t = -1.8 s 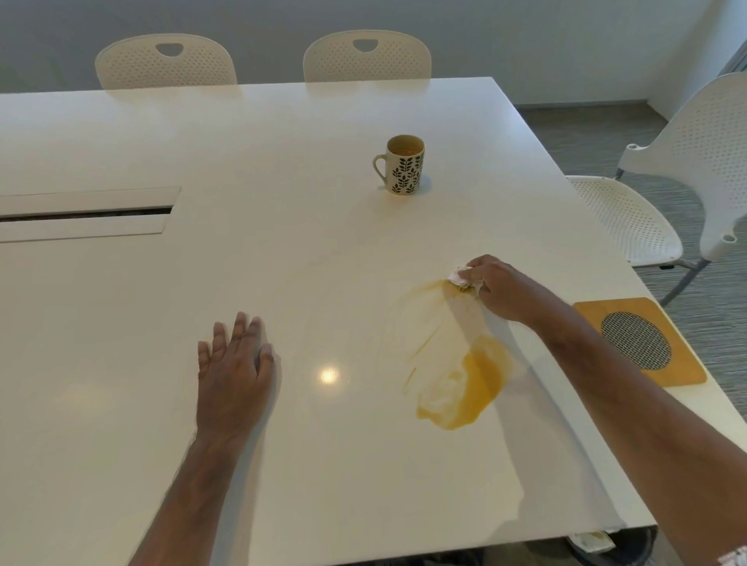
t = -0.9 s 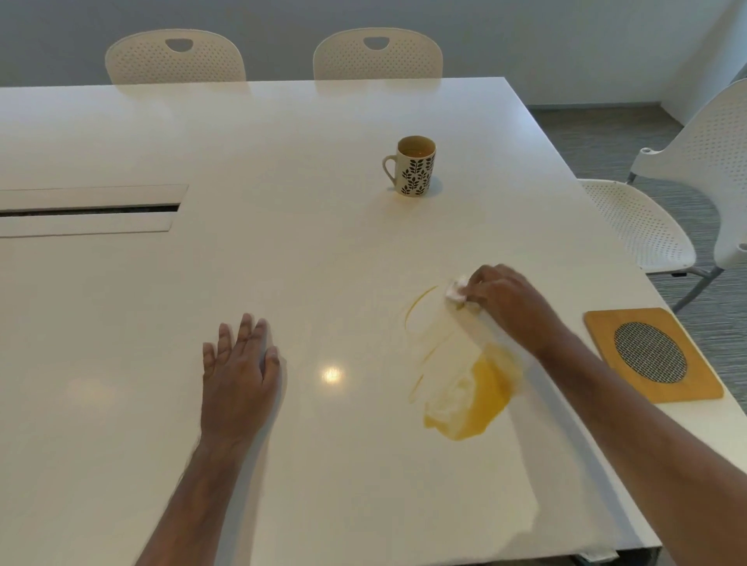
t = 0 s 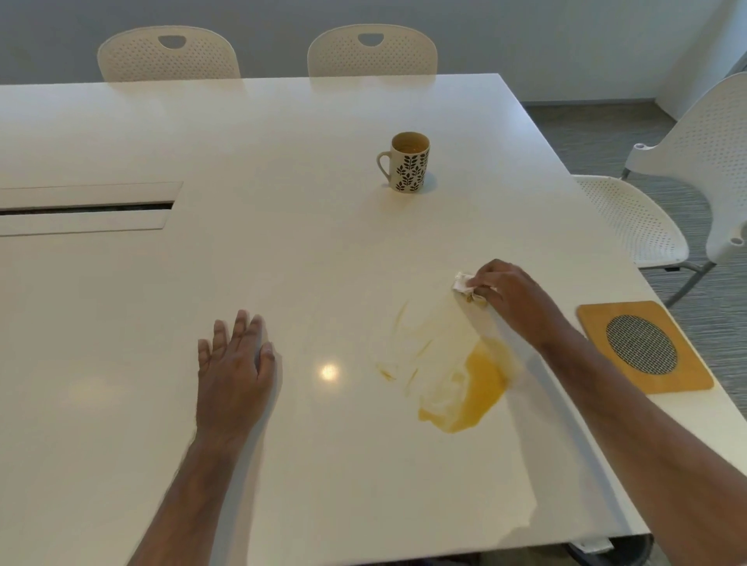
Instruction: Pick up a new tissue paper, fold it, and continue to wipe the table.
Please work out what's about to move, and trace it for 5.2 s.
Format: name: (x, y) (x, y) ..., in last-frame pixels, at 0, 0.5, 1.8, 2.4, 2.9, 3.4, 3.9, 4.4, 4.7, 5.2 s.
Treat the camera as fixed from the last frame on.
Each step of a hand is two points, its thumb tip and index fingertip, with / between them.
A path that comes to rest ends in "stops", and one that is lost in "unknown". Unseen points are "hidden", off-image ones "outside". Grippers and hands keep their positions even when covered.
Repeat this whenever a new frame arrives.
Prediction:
crumpled tissue paper: (465, 286) (472, 357) (442, 371) (434, 386) (405, 369) (407, 409) (413, 428) (431, 405) (497, 382) (492, 389)
right hand: (479, 292)/(468, 286) (487, 372)/(474, 364) (454, 381)/(446, 374) (447, 385)/(449, 388) (423, 364)/(425, 374) (424, 410)/(423, 414) (428, 435)/(428, 434) (446, 407)/(446, 406) (512, 382)/(512, 382) (506, 390)/(508, 388)

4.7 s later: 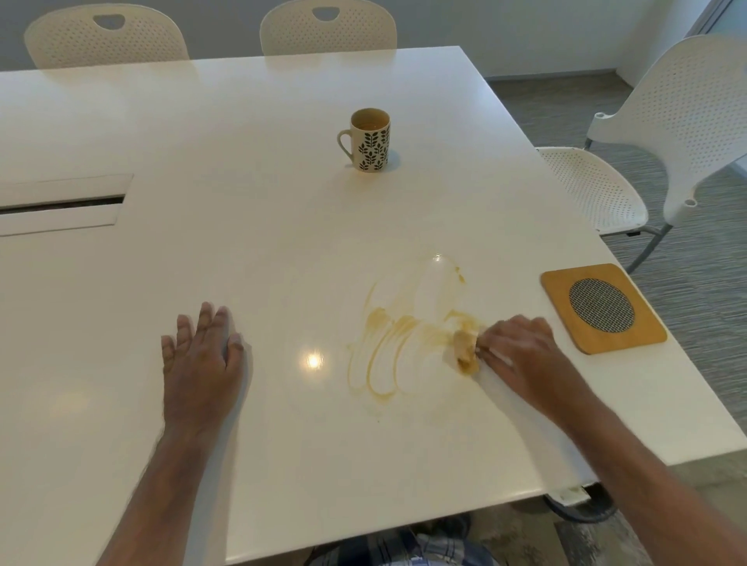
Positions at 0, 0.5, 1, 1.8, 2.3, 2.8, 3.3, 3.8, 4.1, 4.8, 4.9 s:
crumpled tissue paper: (467, 352) (462, 359) (423, 377) (475, 307) (449, 306) (428, 310) (439, 300) (430, 305) (424, 308) (410, 315) (414, 311)
right hand: (480, 350)/(481, 351) (476, 359)/(478, 357) (437, 378)/(435, 377) (492, 314)/(491, 310) (462, 316)/(463, 314) (444, 319)/(432, 301) (464, 304)/(447, 311) (415, 312)/(402, 331) (406, 369)/(401, 392) (424, 318)/(417, 312) (423, 313)/(419, 301)

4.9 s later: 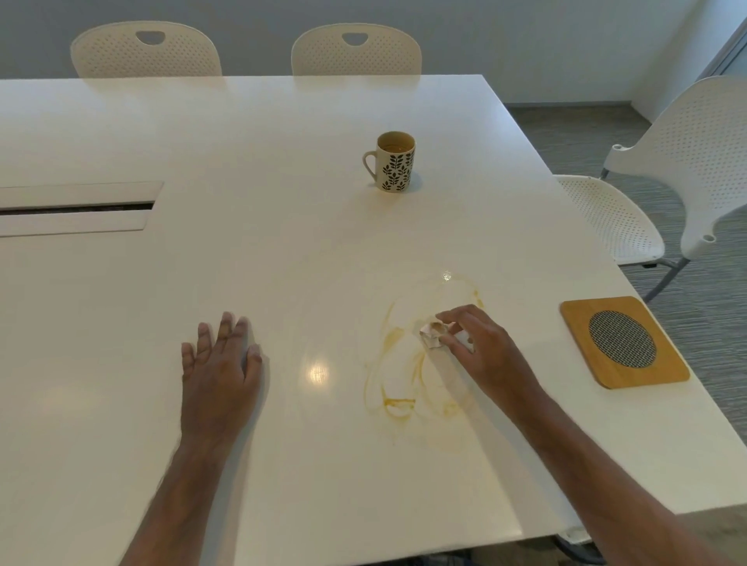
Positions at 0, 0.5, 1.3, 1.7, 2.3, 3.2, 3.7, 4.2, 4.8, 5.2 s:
crumpled tissue paper: (433, 334) (420, 318) (401, 386) (393, 340) (419, 324) (344, 404) (335, 341) (363, 280) (289, 327) (306, 279)
right hand: (442, 336)/(438, 324) (439, 327)/(425, 318) (422, 409)/(397, 391) (409, 349)/(390, 346) (427, 336)/(415, 331) (370, 406)/(349, 412) (343, 362)/(351, 350) (372, 288)/(363, 286) (305, 340)/(301, 337) (318, 287)/(309, 287)

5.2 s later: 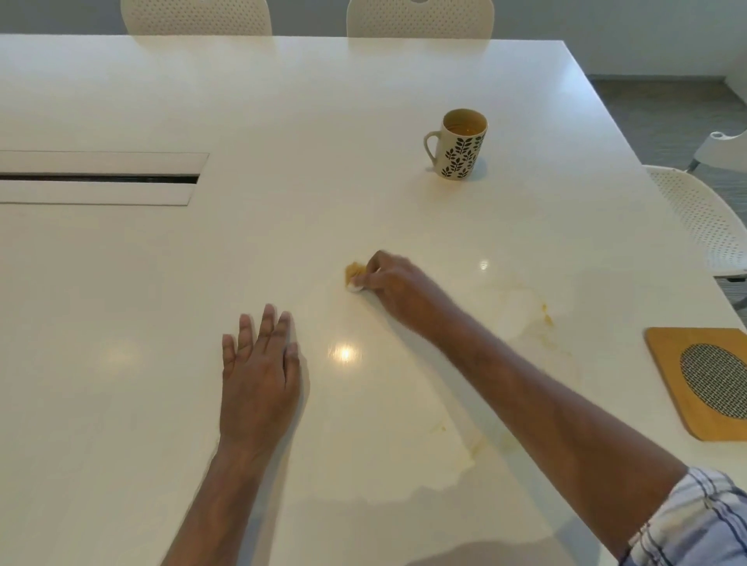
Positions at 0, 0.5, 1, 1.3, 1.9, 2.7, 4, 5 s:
crumpled tissue paper: (355, 277) (319, 350) (430, 290) (429, 414) (511, 356) (522, 419) (494, 375) (578, 383)
right hand: (368, 287)/(357, 285) (346, 346)/(330, 349) (445, 302)/(436, 299) (459, 424)/(437, 424) (537, 368)/(525, 367) (551, 434)/(530, 427) (511, 394)/(495, 389) (605, 408)/(583, 393)

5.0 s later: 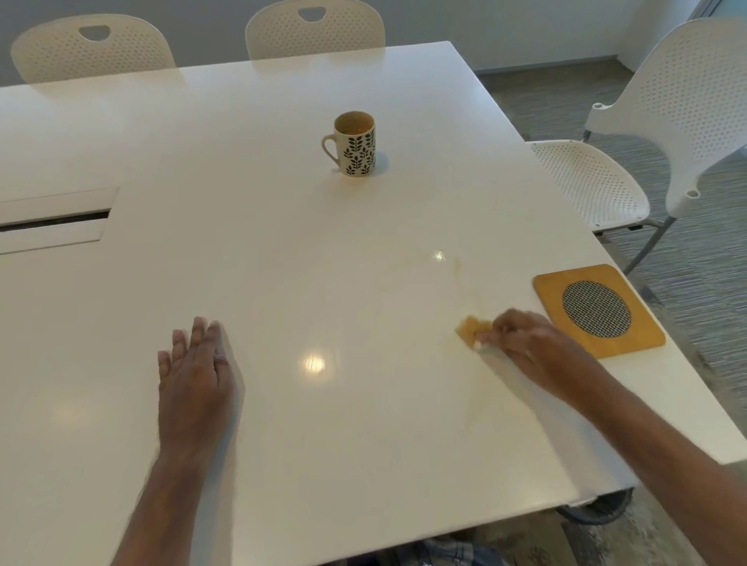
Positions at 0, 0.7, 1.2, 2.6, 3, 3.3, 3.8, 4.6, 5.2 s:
crumpled tissue paper: (474, 333) (453, 251) (448, 254) (370, 254) (446, 225) (362, 238) (435, 274) (443, 290) (478, 310)
right hand: (499, 349)/(479, 340) (463, 264)/(453, 258) (459, 267)/(448, 265) (383, 271)/(368, 271) (453, 236)/(446, 236) (364, 253)/(362, 262) (448, 286)/(437, 283) (447, 303)/(447, 302) (487, 326)/(476, 318)

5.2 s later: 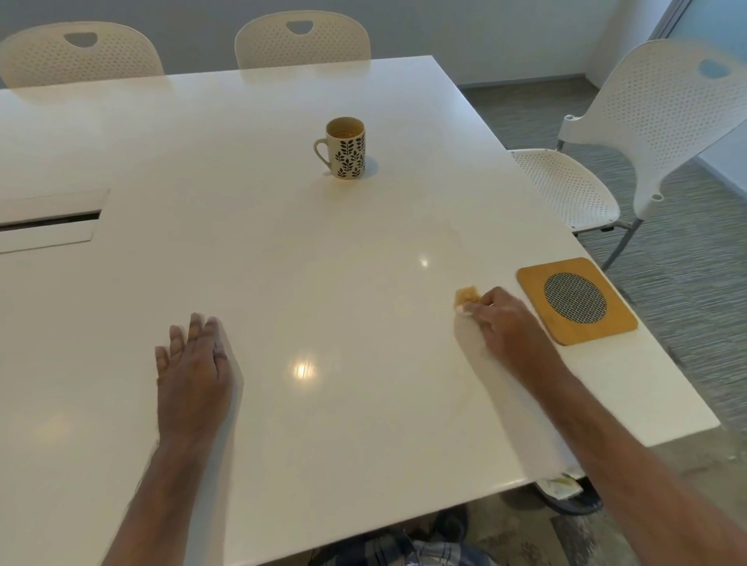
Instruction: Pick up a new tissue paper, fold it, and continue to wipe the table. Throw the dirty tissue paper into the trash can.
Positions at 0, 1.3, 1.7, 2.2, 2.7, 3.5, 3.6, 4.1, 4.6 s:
crumpled tissue paper: (467, 300) (330, 329) (347, 349) (347, 417) (496, 315) (716, 333) (744, 341) outside hidden
left hand: (210, 352)/(209, 329) (211, 350)/(209, 328) (211, 353)/(210, 328) (221, 348)/(220, 324) (388, 313)/(387, 284) (632, 324)/(643, 290) (656, 333)/(665, 302) (728, 373)/(724, 342) (727, 374)/(720, 344)
right hand: (476, 314)/(466, 307) (339, 341)/(334, 345) (363, 355)/(358, 353) (370, 413)/(353, 416) (515, 331)/(509, 310) (735, 350)/(737, 329) outside outside (741, 429)/(744, 421)

